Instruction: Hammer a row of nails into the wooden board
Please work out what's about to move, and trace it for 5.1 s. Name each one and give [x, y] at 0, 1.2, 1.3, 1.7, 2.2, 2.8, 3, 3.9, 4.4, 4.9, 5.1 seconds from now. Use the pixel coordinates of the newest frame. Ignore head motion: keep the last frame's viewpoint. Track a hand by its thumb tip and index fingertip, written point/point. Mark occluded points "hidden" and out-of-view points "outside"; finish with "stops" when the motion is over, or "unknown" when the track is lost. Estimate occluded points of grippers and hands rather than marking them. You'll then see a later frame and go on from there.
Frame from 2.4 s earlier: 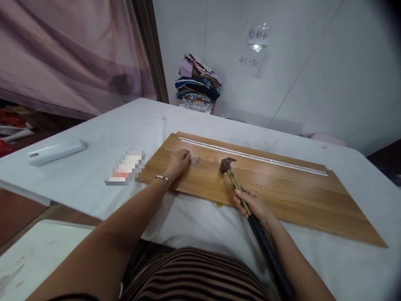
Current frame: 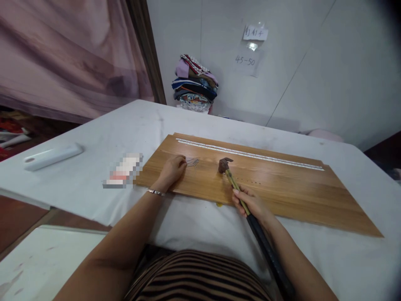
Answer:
left hand: [185, 164]/[186, 165] [185, 163]/[186, 166] [186, 163]/[186, 166] [186, 163]/[186, 165] [186, 163]/[186, 166] [186, 163]/[186, 164] [186, 160]/[187, 161] [210, 177]/[211, 181] [209, 176]/[211, 173] [211, 179]/[210, 167] [214, 182]/[213, 171]

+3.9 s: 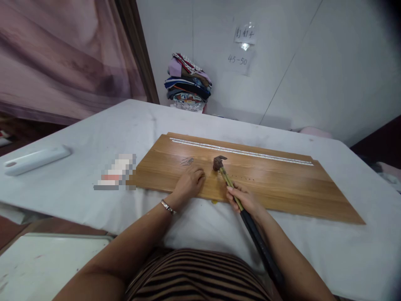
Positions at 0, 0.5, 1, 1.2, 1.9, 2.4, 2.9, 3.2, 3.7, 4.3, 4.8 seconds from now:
left hand: [204, 176]/[206, 179] [204, 175]/[206, 172] [206, 177]/[204, 166] [209, 181]/[208, 170] stops

